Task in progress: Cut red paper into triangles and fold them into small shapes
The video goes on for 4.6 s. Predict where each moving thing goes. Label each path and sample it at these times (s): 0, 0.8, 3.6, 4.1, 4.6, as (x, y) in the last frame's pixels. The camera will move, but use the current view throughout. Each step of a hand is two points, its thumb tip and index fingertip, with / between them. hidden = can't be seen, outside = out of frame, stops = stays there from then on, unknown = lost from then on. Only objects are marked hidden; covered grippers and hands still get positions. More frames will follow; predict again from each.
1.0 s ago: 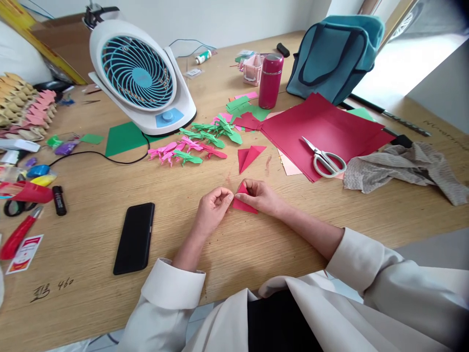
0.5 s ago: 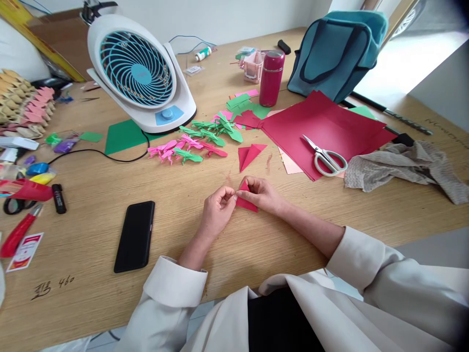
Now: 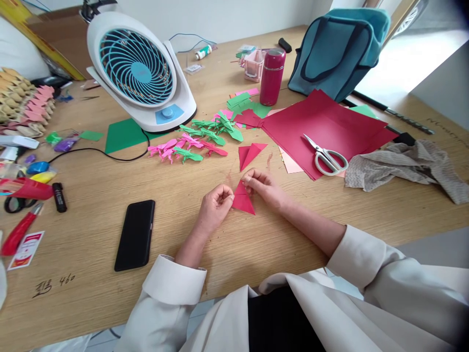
folded red paper triangle: (243, 198) (237, 197) (197, 175) (194, 175) (194, 181)
folded red paper triangle: (249, 154) (249, 154) (249, 154) (249, 156) (236, 169)
left hand: (233, 197)/(231, 201) (231, 191)/(226, 201) (207, 189)/(212, 188) (211, 186)/(216, 185) (226, 188)/(217, 172)
right hand: (243, 179)/(246, 183) (236, 191)/(244, 200) unknown

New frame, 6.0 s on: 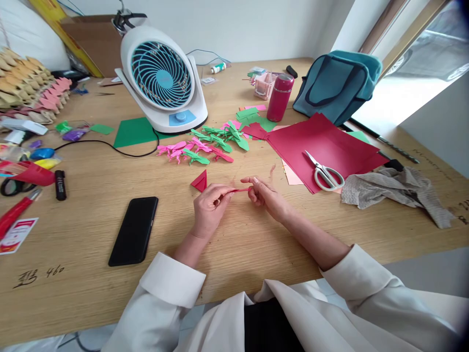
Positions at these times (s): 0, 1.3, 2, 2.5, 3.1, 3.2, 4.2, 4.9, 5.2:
folded red paper triangle: (236, 191) (247, 202) (246, 203) (241, 198) (243, 193) (242, 192) (243, 195) stops
left hand: (232, 193)/(235, 192) (238, 197)/(238, 206) (239, 198)/(241, 202) (235, 194)/(237, 197) (231, 197)/(240, 195) (230, 198)/(240, 195) (237, 194)/(234, 190) (236, 197)/(233, 197) (236, 197)/(235, 198)
right hand: (252, 178)/(242, 183) (241, 196)/(243, 197) (244, 191)/(251, 195) (240, 196)/(247, 197) (250, 200)/(253, 203) (250, 198)/(253, 201) (240, 195)/(247, 199) stops

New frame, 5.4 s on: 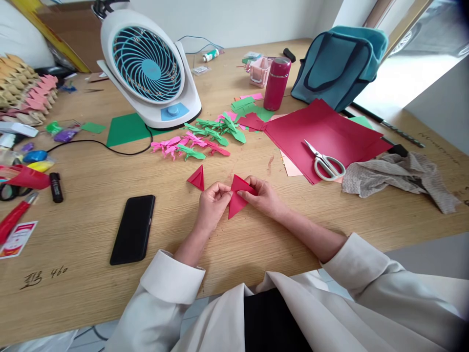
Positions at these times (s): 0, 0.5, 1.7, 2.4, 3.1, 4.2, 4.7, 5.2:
folded red paper triangle: (239, 195) (246, 191) (240, 190) (239, 199) (241, 199) (239, 190) (224, 179) (224, 180)
left hand: (232, 193)/(231, 193) (230, 186)/(227, 186) (235, 191)/(231, 190) (234, 191)/(233, 188) (237, 189)/(231, 192) (239, 191)/(235, 188) (228, 184)/(219, 189) (234, 188)/(226, 181)
right hand: (237, 192)/(243, 193) (244, 188)/(245, 189) (238, 192)/(243, 189) (241, 192)/(240, 195) (246, 193)/(243, 197) (244, 187)/(242, 174) (234, 199)/(235, 194) (240, 189)/(243, 193)

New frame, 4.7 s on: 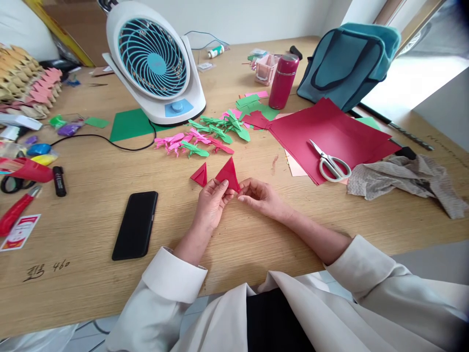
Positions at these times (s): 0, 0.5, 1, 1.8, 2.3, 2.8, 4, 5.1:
folded red paper triangle: (229, 177) (229, 178) (224, 180) (227, 196) (228, 199) (227, 200) (230, 192) (240, 202)
left hand: (233, 182)/(223, 187) (238, 186)/(230, 179) (226, 182)/(225, 170) (237, 188)/(231, 182) (232, 183)/(234, 183) (229, 180)/(234, 184) (236, 189)/(233, 173) (245, 193)/(243, 189)
right hand: (239, 198)/(239, 192) (244, 187)/(247, 192) (249, 187)/(245, 190) (247, 204)/(237, 206) (243, 205)/(236, 207) (239, 205)/(239, 207) (241, 203)/(237, 197) (241, 196)/(244, 200)

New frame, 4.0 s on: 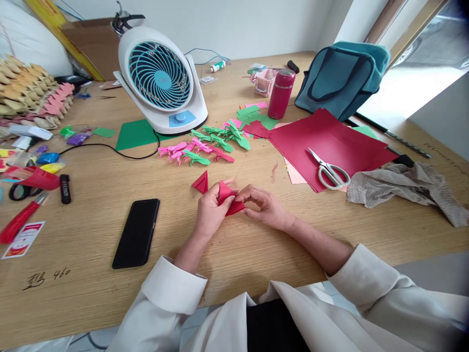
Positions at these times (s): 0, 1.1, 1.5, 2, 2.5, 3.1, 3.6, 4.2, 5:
folded red paper triangle: (230, 199) (241, 210) (241, 213) (241, 214) (240, 214) (240, 214) (239, 214) (238, 213) (234, 208)
left hand: (236, 197)/(233, 181) (245, 201)/(243, 197) (242, 200)/(241, 201) (239, 198)/(241, 202) (235, 193)/(242, 203) (234, 196)/(233, 198) (226, 188)/(231, 198) (224, 187)/(227, 197) (234, 192)/(230, 196)
right hand: (241, 211)/(237, 204) (241, 203)/(244, 208) (242, 204)/(245, 209) (243, 205)/(245, 210) (243, 206)/(245, 212) (242, 206)/(247, 211) (242, 207)/(247, 212) (243, 207)/(247, 212) (243, 205)/(238, 204)

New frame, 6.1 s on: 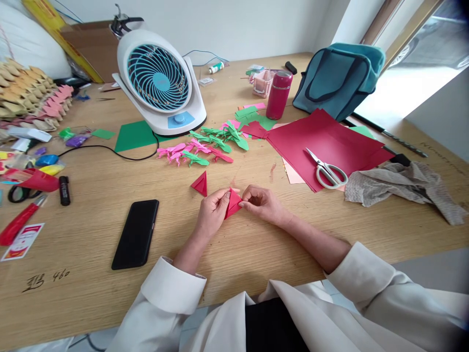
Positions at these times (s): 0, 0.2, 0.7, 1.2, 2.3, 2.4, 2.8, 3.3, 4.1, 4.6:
folded red paper triangle: (233, 202) (233, 203) (233, 204) (238, 209) (237, 208) (237, 206) (239, 203) (243, 203) stops
left hand: (231, 192)/(240, 192) (232, 192)/(240, 192) (234, 194)/(239, 192) (240, 198)/(244, 194) (237, 195)/(235, 196) (234, 193)/(232, 195) (232, 193)/(228, 195) (232, 194)/(231, 195) (236, 197)/(235, 202) (239, 199)/(239, 205)

